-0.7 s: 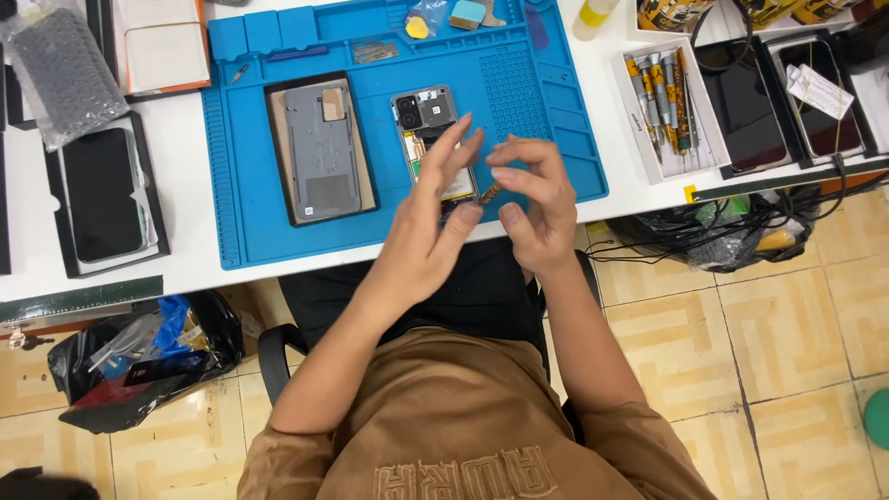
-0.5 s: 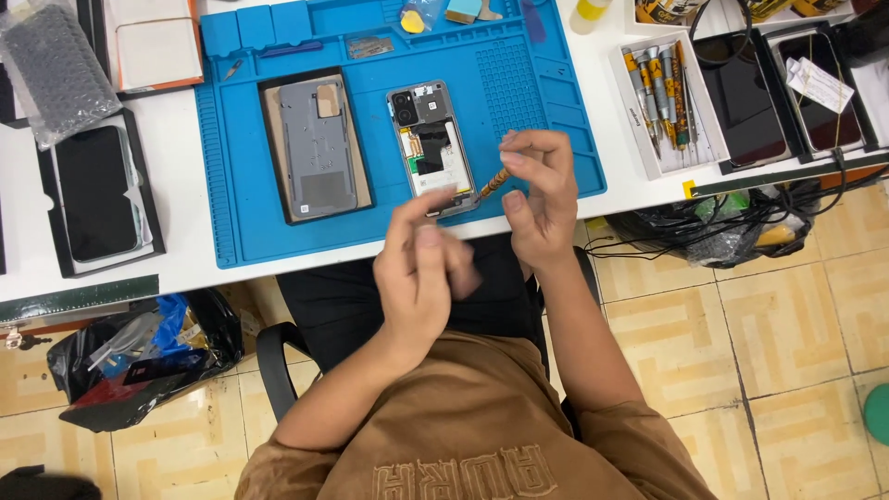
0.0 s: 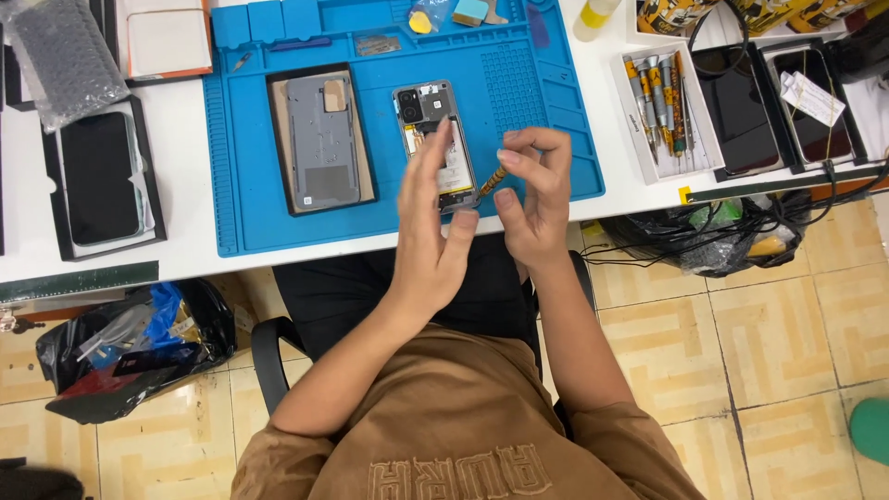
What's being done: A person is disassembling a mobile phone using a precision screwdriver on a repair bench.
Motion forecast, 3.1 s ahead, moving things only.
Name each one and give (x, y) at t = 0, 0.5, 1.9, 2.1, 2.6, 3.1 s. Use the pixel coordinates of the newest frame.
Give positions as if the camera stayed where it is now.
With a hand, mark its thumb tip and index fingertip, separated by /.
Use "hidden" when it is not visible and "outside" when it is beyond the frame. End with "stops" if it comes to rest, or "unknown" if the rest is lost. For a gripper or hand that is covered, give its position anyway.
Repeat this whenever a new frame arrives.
orange patterned precision screwdriver: (497, 176) (497, 174) (532, 161) (539, 160) (557, 157) (554, 157)
left hand: (459, 207)/(443, 138) (414, 194)/(431, 151) (466, 201)/(469, 194) (472, 198)/(472, 191) (470, 186)/(472, 184) (472, 185)/(467, 184)
right hand: (506, 186)/(500, 154) (501, 188)/(499, 154) (522, 166)/(580, 124) (530, 163)/(591, 124) (555, 155)/(624, 122) (548, 157)/(616, 119)

